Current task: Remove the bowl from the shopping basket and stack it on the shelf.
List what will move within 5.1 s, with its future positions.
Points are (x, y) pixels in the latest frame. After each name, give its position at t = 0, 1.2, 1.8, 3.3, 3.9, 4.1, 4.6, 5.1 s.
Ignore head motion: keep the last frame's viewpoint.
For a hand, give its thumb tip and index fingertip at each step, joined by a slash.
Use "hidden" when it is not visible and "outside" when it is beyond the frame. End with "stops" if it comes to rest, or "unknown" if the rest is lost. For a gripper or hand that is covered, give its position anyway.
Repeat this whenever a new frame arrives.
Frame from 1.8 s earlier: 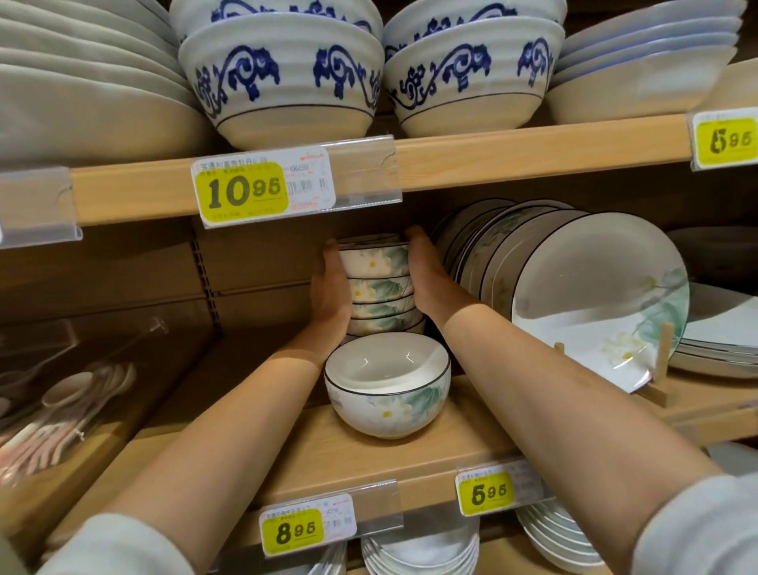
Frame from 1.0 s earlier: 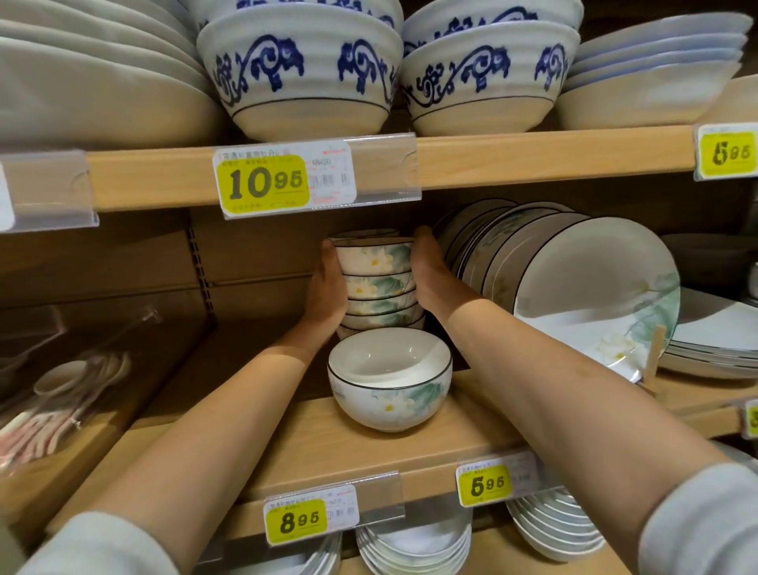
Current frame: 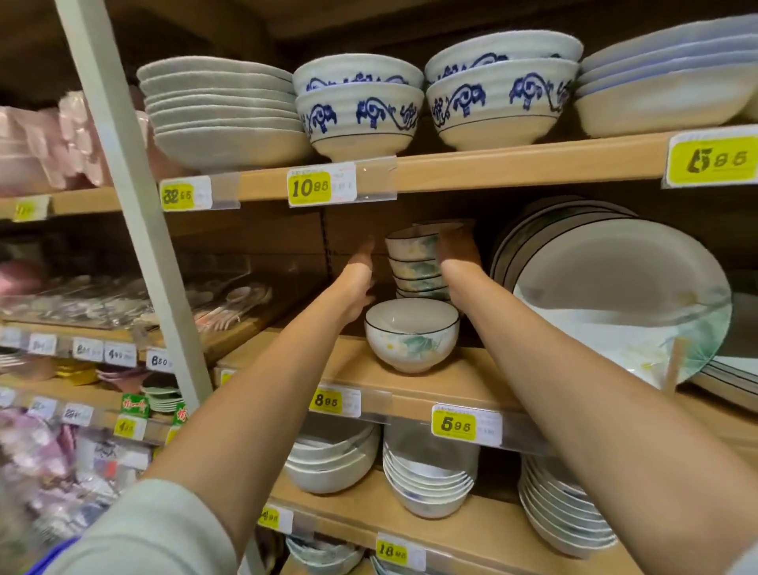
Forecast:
white bowl with green floral pattern: (415, 245) (429, 238) (433, 236) (427, 241) stops
left hand: (371, 240)/(366, 255) (397, 237)/(408, 248) (404, 247)/(411, 257) (22, 479)/(101, 471) outside outside outside outside
right hand: (446, 252)/(450, 251) (461, 222)/(464, 235) (465, 222)/(461, 239) (265, 419)/(234, 423) outside outside outside outside

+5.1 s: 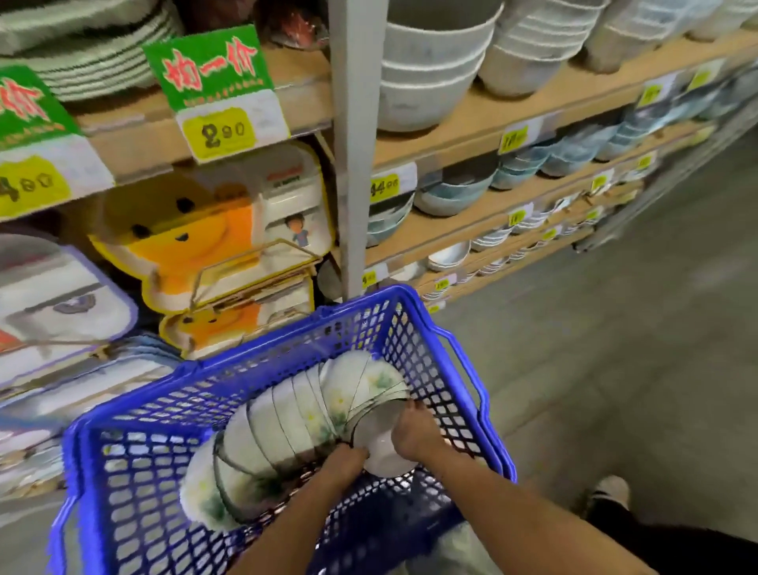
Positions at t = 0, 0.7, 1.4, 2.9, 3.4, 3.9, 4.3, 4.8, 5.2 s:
white bowl with green floral pattern: (385, 439) (387, 440) (371, 407) outside outside outside outside outside outside
left hand: (367, 457)/(371, 463) (360, 472)/(370, 462) (328, 456)/(334, 445) unknown
right hand: (402, 420)/(410, 409) (410, 416)/(413, 408) (412, 360)/(391, 352) outside outside outside outside outside outside

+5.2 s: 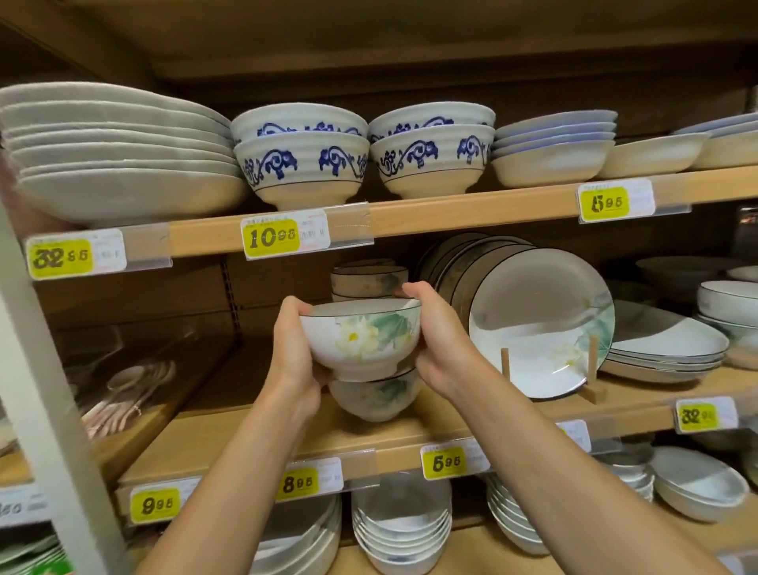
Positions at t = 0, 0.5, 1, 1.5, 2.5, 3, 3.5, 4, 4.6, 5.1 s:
white bowl with green floral pattern: (361, 338) (371, 320) (376, 348) stops
left hand: (318, 311)/(335, 316) (318, 282)/(342, 295) (324, 319)/(344, 336) (324, 326)/(344, 340) (323, 328)/(345, 339) (331, 337)/(344, 338) (309, 338)/(322, 339) (308, 372)/(324, 368) outside outside
right hand: (399, 288)/(381, 298) (419, 293)/(398, 294) (418, 327)/(396, 332) (416, 329)/(395, 333) (416, 322)/(395, 328) (418, 326)/(408, 328) (422, 329)/(405, 334) (438, 356)/(414, 353) (337, 528)/(299, 531) outside

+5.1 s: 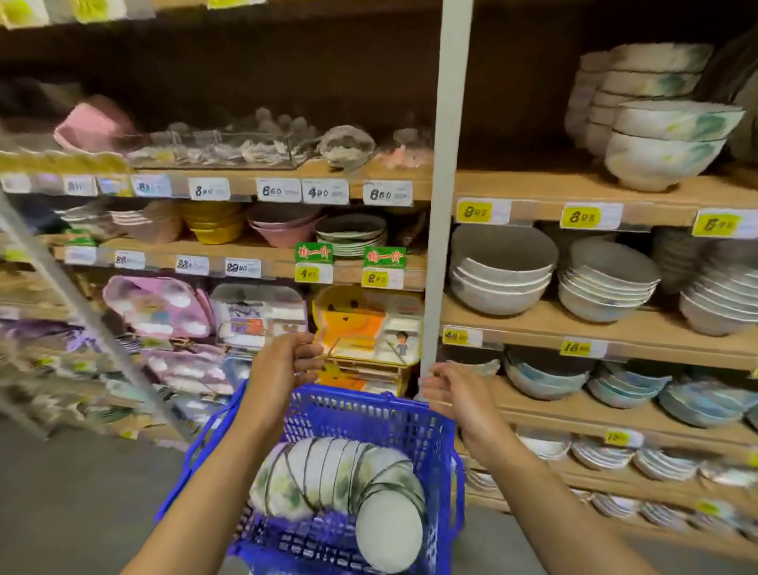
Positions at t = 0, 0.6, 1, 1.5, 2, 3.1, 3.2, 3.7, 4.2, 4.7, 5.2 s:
white bowl with green floral pattern: (388, 530) (388, 530) (388, 530) (382, 526) (376, 526) (404, 320) (420, 318) (608, 361) outside outside outside
left hand: (298, 339)/(317, 341) (330, 393)/(335, 408) (334, 453)/(332, 461) (366, 548)/(362, 556) (352, 535)/(353, 540) (359, 274)/(384, 267) (377, 262)/(410, 264) (546, 293)/(585, 288) (705, 286)/(745, 262) (730, 186)/(731, 160) (737, 140)/(755, 142)
right hand: (440, 371)/(424, 372) (413, 446)/(407, 451) (400, 503)/(405, 510) (394, 521)/(421, 516) (398, 516)/(418, 518) (457, 294)/(438, 280) (474, 293)/(454, 280) (724, 351)/(701, 322) outside outside outside

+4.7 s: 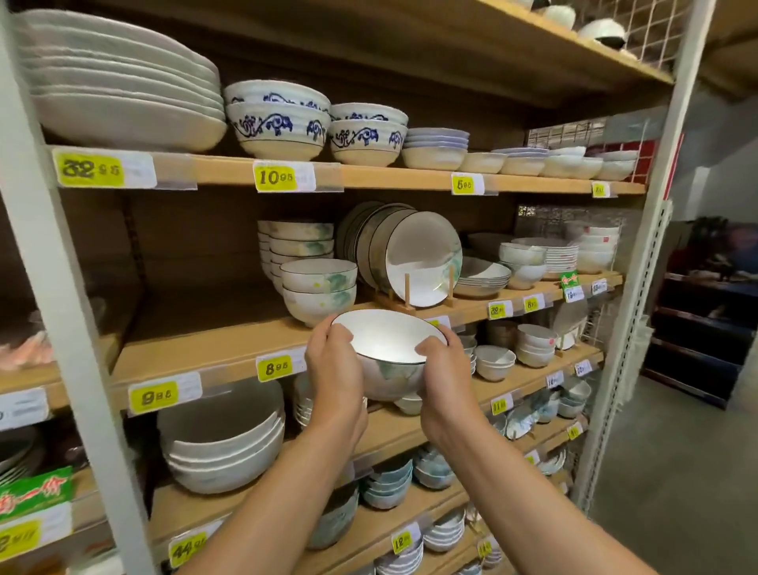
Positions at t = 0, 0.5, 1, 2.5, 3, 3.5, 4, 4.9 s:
white bowl with green floral pattern: (386, 352) (376, 321) (379, 290) (322, 242) (317, 261) (316, 262) (314, 262) (321, 259)
left hand: (344, 336)/(343, 313) (342, 298)/(357, 295) (352, 263)/(339, 265) (288, 220)/(293, 228) (280, 250)/(296, 257) (266, 248)/(280, 262) (265, 248)/(271, 258) (186, 308)/(239, 313)
right hand: (418, 351)/(426, 320) (406, 313)/(380, 295) (403, 272)/(396, 257) (356, 223)/(338, 232) (350, 235)/(332, 249) (349, 229)/(339, 250) (348, 229)/(351, 246) (370, 269)/(366, 255)

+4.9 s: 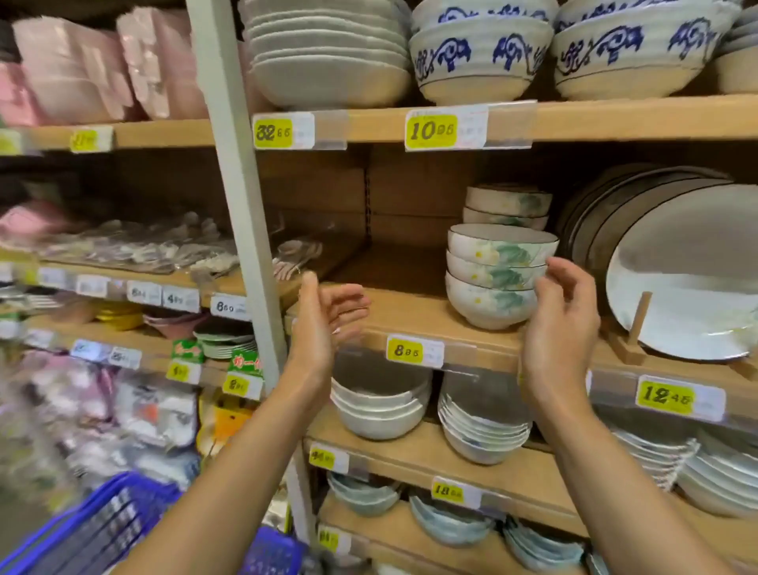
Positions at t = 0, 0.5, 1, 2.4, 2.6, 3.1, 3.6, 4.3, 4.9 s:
white bowl with green floral pattern: hidden outside outside outside outside (182, 574) (163, 468) (196, 467) (431, 460)
left hand: (303, 272)/(362, 289) (64, 421)/(129, 447) (73, 502)/(93, 532) outside outside outside (131, 426)/(161, 418) (181, 383)/(198, 397) (365, 360)/(401, 393)
right hand: (545, 276)/(548, 253) (290, 456)/(265, 456) (209, 561)/outside outside outside (227, 547)/(222, 525) (221, 445)/(218, 437) (251, 448)/(269, 427) (542, 432)/(511, 408)

